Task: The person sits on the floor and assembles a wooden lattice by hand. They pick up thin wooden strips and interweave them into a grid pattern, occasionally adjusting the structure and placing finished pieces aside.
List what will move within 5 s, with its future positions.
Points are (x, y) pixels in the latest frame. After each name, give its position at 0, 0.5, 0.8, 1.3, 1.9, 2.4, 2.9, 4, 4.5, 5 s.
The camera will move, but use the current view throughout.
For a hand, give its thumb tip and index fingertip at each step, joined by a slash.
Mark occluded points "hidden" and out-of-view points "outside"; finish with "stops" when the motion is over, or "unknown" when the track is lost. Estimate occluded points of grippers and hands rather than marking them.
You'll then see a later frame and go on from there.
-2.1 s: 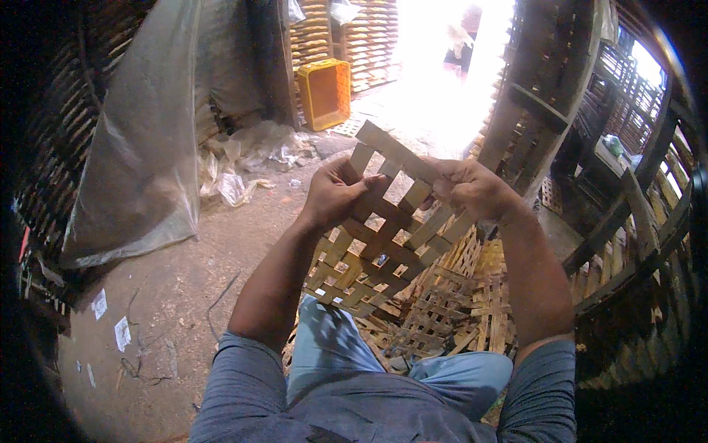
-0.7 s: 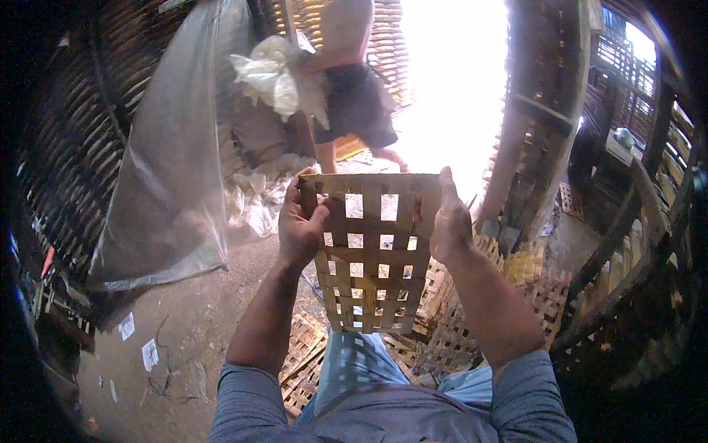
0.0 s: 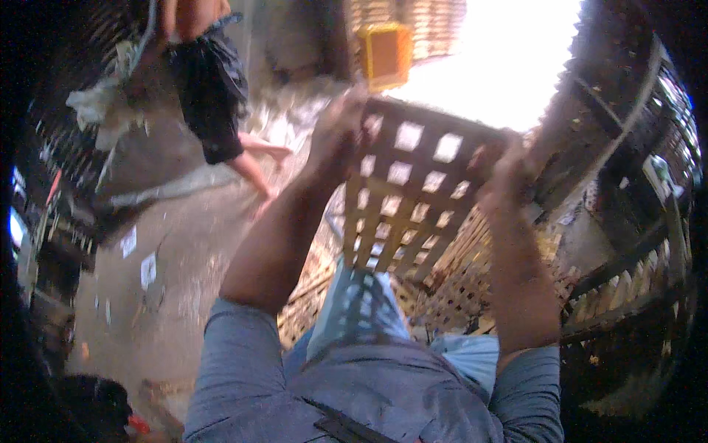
finished woven bamboo lattice panel: (412, 190) (273, 177) (282, 258) (295, 289) (285, 291) (311, 265) stops
partly woven bamboo lattice panel: hidden hidden hidden hidden (459, 288) (496, 245) (502, 239) (459, 209) (455, 210) (465, 212)
long thin bamboo strip: hidden hidden hidden hidden hidden hidden hidden (488, 325) (505, 329) (540, 365)
left hand: (361, 86)/(372, 97) (232, 181)/(237, 173) (249, 277)/(255, 273) (280, 302)/(288, 308) (281, 299)/(292, 308) (342, 212)/(340, 208) (439, 237)/(455, 250) (407, 218)/(411, 210) (404, 218)/(408, 211) (410, 209)/(412, 200)
right hand: (513, 125)/(495, 130) (522, 101)/(507, 84) (531, 198)/(529, 194) (544, 287)/(548, 290) (453, 291)/(453, 286) (523, 260)/(525, 256) (517, 268)/(515, 266) (497, 332)/(495, 336) (488, 344)/(487, 344) (530, 384)/(528, 381)

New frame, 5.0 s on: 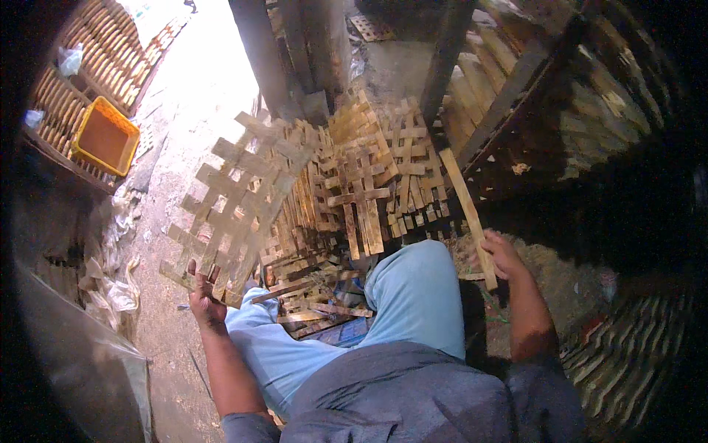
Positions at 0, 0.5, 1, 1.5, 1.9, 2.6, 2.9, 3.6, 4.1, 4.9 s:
partly woven bamboo lattice panel: (238, 208) (275, 240) (284, 246) (286, 245) (282, 247) (290, 261) (286, 263) (294, 268) (291, 267) (286, 318)
long thin bamboo strip: (469, 217) (369, 100) (404, 98) (410, 103) (434, 104) (232, 165) (229, 191) (240, 215) (240, 209) (227, 263)
left hand: (200, 274)/(198, 259) (192, 297)/(197, 278) (189, 292)/(213, 284) (181, 288)/(206, 282) (166, 269)/(180, 272) (176, 258)/(191, 260) (176, 259)/(191, 263) (175, 263)/(191, 269) (176, 278)/(191, 270) (219, 282)/(223, 280)
right hand: (481, 239)/(477, 238) (377, 166)/(364, 157) (396, 167)/(392, 146) (397, 178)/(390, 159) (437, 146)/(426, 133) (305, 176)/(282, 161) (286, 181)/(267, 174) (290, 193)/(266, 189) (278, 212)/(254, 204) (261, 230)/(238, 182)

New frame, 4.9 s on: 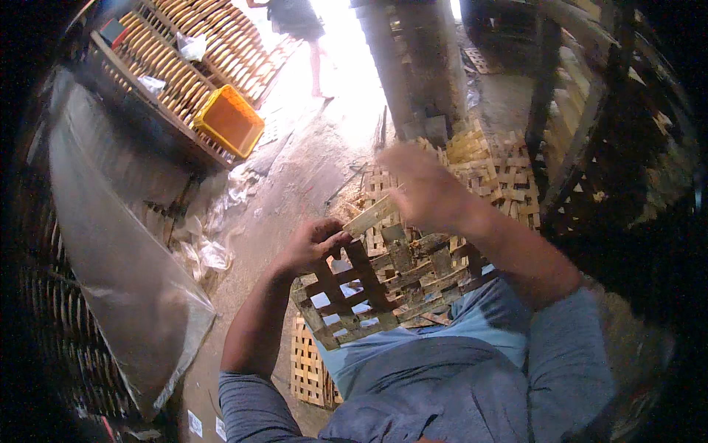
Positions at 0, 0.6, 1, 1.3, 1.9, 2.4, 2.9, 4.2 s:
partly woven bamboo lattice panel: (393, 277) (390, 280) (385, 281) (384, 278) (382, 278) (380, 279) (380, 278) (360, 229)
long thin bamboo strip: (360, 223) (364, 236) (360, 241) (357, 240) (345, 240) (348, 243) (350, 244) (305, 258)
left hand: (348, 234)/(350, 237) (340, 261)/(349, 246) (335, 264)/(346, 249) (333, 263)/(343, 252) (331, 257)/(336, 252) (330, 261)/(337, 251) (329, 267)/(338, 254) (296, 205)/(305, 204)
right hand: (398, 198)/(390, 159) (396, 254)/(425, 212) (390, 252)/(418, 210) (388, 250)/(413, 208) (385, 251)/(410, 208) (385, 252)/(408, 209) (381, 251)/(407, 210) (413, 175)/(410, 165)

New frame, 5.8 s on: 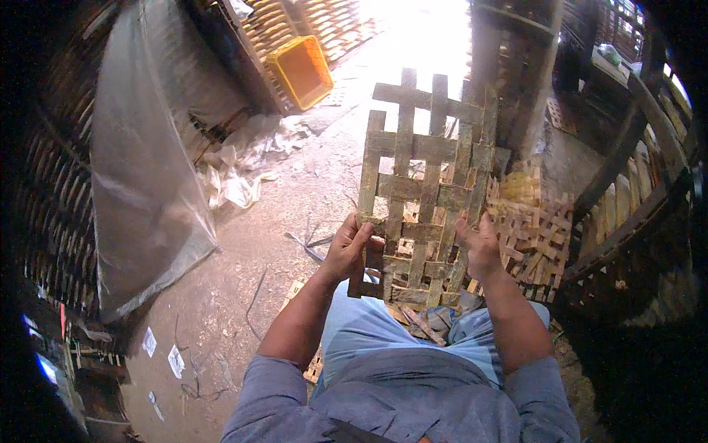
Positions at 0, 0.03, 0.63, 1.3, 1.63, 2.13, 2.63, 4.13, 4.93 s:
partly woven bamboo lattice panel: (426, 194) (427, 195) (380, 187) (352, 208) (336, 208) (344, 200) (348, 201) (357, 206) (379, 216)
long thin bamboo strip: (366, 202) (368, 202) (321, 211) (304, 245) (293, 247) (300, 239) (304, 246) (322, 243) (338, 234)
small loose yellowish lattice piece: (518, 186) (518, 186) (518, 186) (518, 186) (518, 186) (518, 186) (518, 186) (561, 159) (460, 152)
short flat bamboo strip: hidden hidden hidden hidden hidden hidden hidden (588, 161) (488, 154)
left hand: (369, 227)/(373, 221) (371, 226)/(375, 221) (330, 195)/(328, 185) (316, 233)/(308, 232) (246, 192)/(257, 169) (264, 154)/(271, 155) (275, 169)/(278, 168) (315, 166)/(314, 166) (354, 162)/(357, 158)
right hand: (460, 218)/(464, 197) (462, 219)/(466, 200) (439, 216)/(430, 200) (394, 235)/(396, 216) (399, 239)/(392, 215) (398, 233)/(391, 218) (453, 210)/(449, 192) (601, 180)/(603, 176) (513, 199)/(516, 193)

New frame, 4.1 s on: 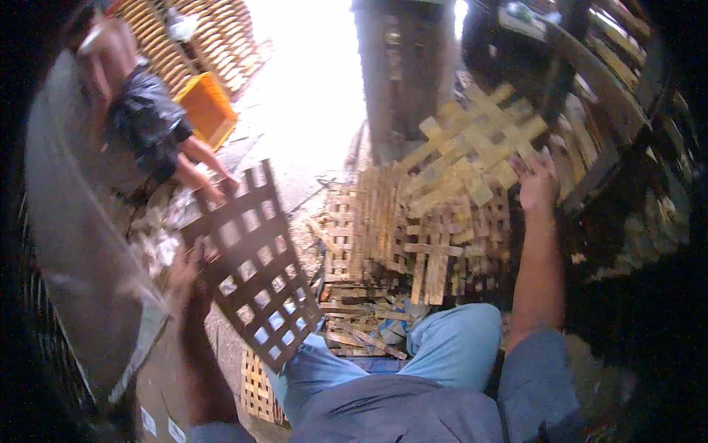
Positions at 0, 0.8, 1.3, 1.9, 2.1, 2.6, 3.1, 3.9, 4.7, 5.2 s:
partly woven bamboo lattice panel: (252, 266) (268, 279) (300, 253) (280, 280) (290, 286) (307, 290) (324, 282) (321, 273) stops
long thin bamboo strip: (230, 313) (235, 307) (257, 283) hidden hidden hidden hidden hidden hidden hidden
small loose yellowish lattice piece: (473, 150) (322, 198) (391, 326) (391, 326) (391, 326) hidden hidden hidden hidden hidden
short flat bamboo strip: (511, 138) (388, 163) (500, 199) (404, 139) (353, 150) (295, 215) (306, 218) (311, 209) (298, 204) (298, 195)
left hand: (198, 240)/(202, 235) (226, 231)/(231, 222) (290, 204)/(271, 193) (280, 225)/(266, 204) (290, 233)/(275, 214) (286, 261)/(294, 253) (279, 237)/(295, 240) (265, 231)/(293, 239) (264, 235)/(287, 237) (269, 235)/(288, 239)
right hand: (532, 157)/(532, 151) (428, 205)/(431, 198) (491, 229)/(495, 215) (396, 186)/(390, 132) (365, 162)/(362, 131) (347, 200)/(305, 191) (326, 203)/(321, 196) (371, 159)/(356, 154) (352, 153)/(333, 148) (333, 145)/(321, 143)

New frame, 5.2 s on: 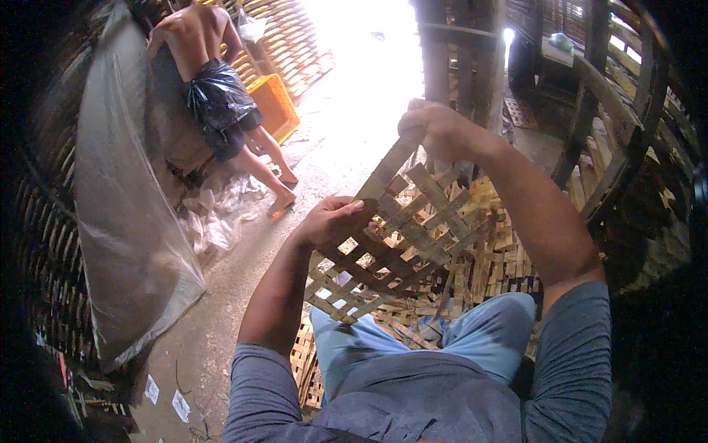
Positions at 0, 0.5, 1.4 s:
short flat bamboo strip: (387, 171) (385, 171) (389, 187)
left hand: (358, 201)/(370, 209) (358, 200)/(373, 205) (375, 224)/(376, 211)
right hand: (418, 136)/(410, 134) (423, 138)/(411, 137) (427, 159)/(414, 159)

